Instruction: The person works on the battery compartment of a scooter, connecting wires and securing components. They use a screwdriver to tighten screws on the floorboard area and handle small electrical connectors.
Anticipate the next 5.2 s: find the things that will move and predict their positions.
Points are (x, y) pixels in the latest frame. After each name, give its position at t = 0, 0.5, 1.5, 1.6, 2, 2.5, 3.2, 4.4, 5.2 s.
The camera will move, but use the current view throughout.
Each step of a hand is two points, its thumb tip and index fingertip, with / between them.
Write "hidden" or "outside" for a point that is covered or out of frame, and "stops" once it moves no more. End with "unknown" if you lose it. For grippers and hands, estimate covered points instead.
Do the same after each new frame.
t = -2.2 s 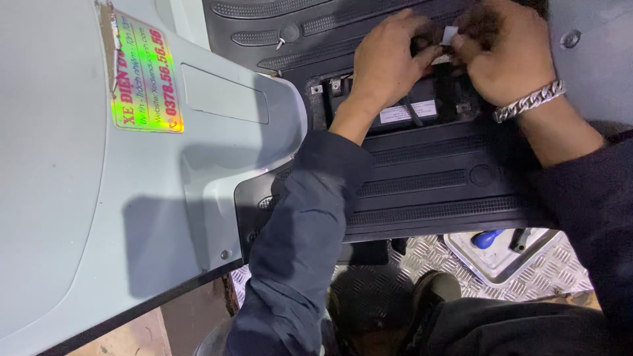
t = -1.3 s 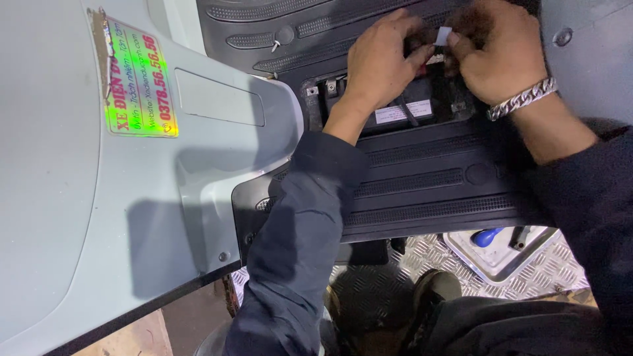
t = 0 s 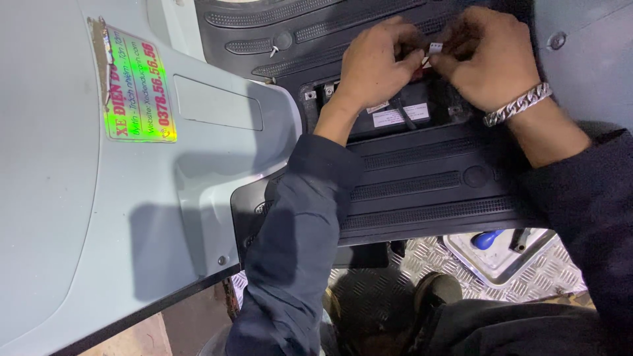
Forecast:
small white wire connector: (435, 47) (430, 58) (440, 64) hidden hidden hidden hidden hidden hidden
blue-handled screwdriver: (492, 235) (492, 235) (492, 235) (492, 235) (492, 235) (492, 235) (492, 235) (492, 235) (530, 247)
right hand: (434, 58)/(446, 47) (437, 63)/(443, 53) (469, 91)/(493, 74) (499, 114)/(521, 107) (452, 292)/(450, 279) (411, 250)/(413, 221) (440, 234)/(434, 232) (514, 220)/(519, 214) (522, 260)/(516, 269)

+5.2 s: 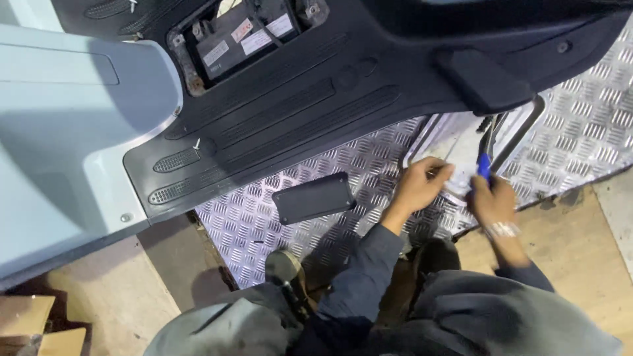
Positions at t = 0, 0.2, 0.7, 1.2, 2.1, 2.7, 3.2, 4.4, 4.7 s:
blue-handled screwdriver: (485, 161) (483, 241) (374, 265) (359, 257) (353, 257) (341, 259) (343, 253) (364, 248) (355, 243)
left hand: (452, 168)/(448, 167) (453, 184)/(461, 181) (349, 172)/(360, 167) (341, 165)/(356, 160) (342, 163)/(355, 159) (340, 163)/(344, 167) (343, 159)/(348, 160) (349, 187)/(364, 184) (345, 246)/(369, 269)
right hand: (474, 176)/(472, 187) (486, 270)/(487, 267) (376, 292)/(379, 280) (354, 281)/(369, 263) (338, 287)/(348, 260) (316, 292)/(336, 263) (322, 291)/(350, 251) (344, 309)/(367, 284) (337, 312)/(331, 298)

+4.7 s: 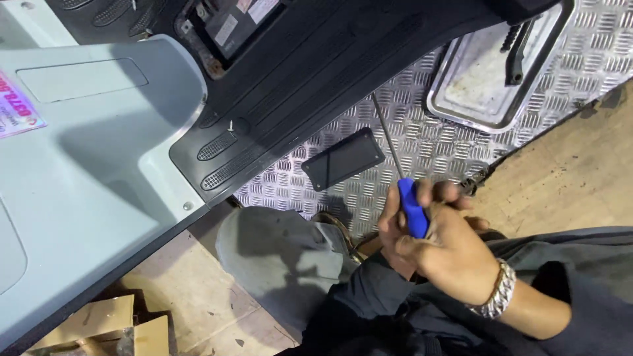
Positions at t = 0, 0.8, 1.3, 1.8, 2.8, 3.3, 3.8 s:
blue-handled screwdriver: (405, 182) (407, 182) (402, 184) (397, 182) (387, 189) (390, 182) (393, 190)
left hand: (397, 185)/(427, 201) (421, 179)/(414, 198) (403, 181)/(423, 187) (405, 177)/(420, 174) (389, 175)/(404, 167) (386, 174)/(404, 167) (390, 168)/(409, 163)
right hand: (402, 247)/(392, 237) (394, 229)/(401, 222) (390, 239)/(395, 226) (376, 224)/(383, 216) (374, 221)/(372, 222) (384, 217)/(398, 210) (392, 227)/(388, 219)

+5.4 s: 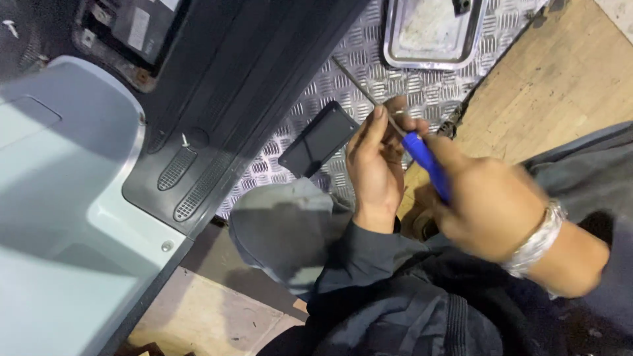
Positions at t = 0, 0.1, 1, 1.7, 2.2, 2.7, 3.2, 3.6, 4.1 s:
blue-handled screwdriver: (407, 136) (416, 146) (451, 174) (446, 196) (460, 212) (448, 219) (447, 218) (441, 213) (412, 161)
left hand: (382, 110)/(403, 102) (382, 111)/(403, 101) (384, 115)/(399, 98) (373, 106)/(383, 96) (369, 115)/(372, 120) (362, 120)/(381, 123) (346, 108)/(352, 111) (331, 42)/(336, 50) (355, 77)/(367, 92)
right hand: (417, 186)/(414, 154) (433, 175)/(428, 121) (448, 193)/(432, 158) (422, 154)/(428, 107) (344, 91)/(348, 95) (337, 87)/(339, 94) (342, 85)/(350, 95) (362, 108)/(374, 115) (391, 82)/(396, 82)

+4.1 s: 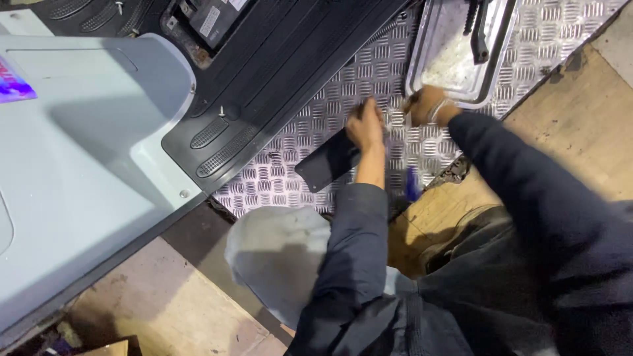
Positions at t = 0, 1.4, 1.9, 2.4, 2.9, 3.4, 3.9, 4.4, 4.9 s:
blue-handled screwdriver: (410, 166) (471, 83) stops
left hand: (372, 97)/(380, 112) (339, 78)/(332, 79) (329, 85)/(320, 83) (337, 80)/(325, 75) (338, 73)/(328, 73) (367, 34)/(382, 38) (374, 20)/(390, 34) (381, 33)/(397, 40) (380, 28)/(398, 38)
right hand: (405, 110)/(410, 111) (370, 46)/(370, 38) (374, 46)/(370, 43) (419, 18)/(421, 6) (401, 28)/(402, 14) (429, 14)/outside outside outside outside

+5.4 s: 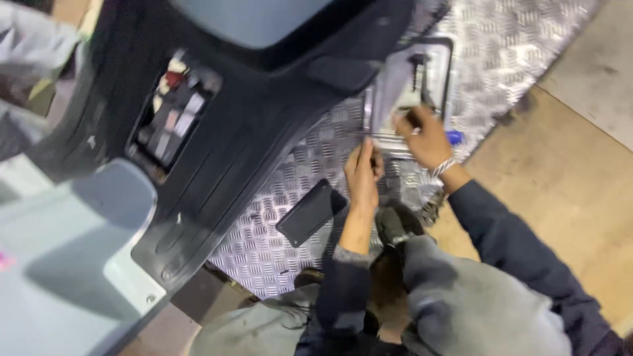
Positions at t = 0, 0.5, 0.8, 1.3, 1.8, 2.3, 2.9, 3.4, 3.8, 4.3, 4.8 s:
left hand: (367, 141)/(378, 154) (385, 234)/(389, 244) (534, 282)/(536, 300) unknown
right hand: (396, 120)/(401, 108) (552, 245)/(544, 231) outside unknown

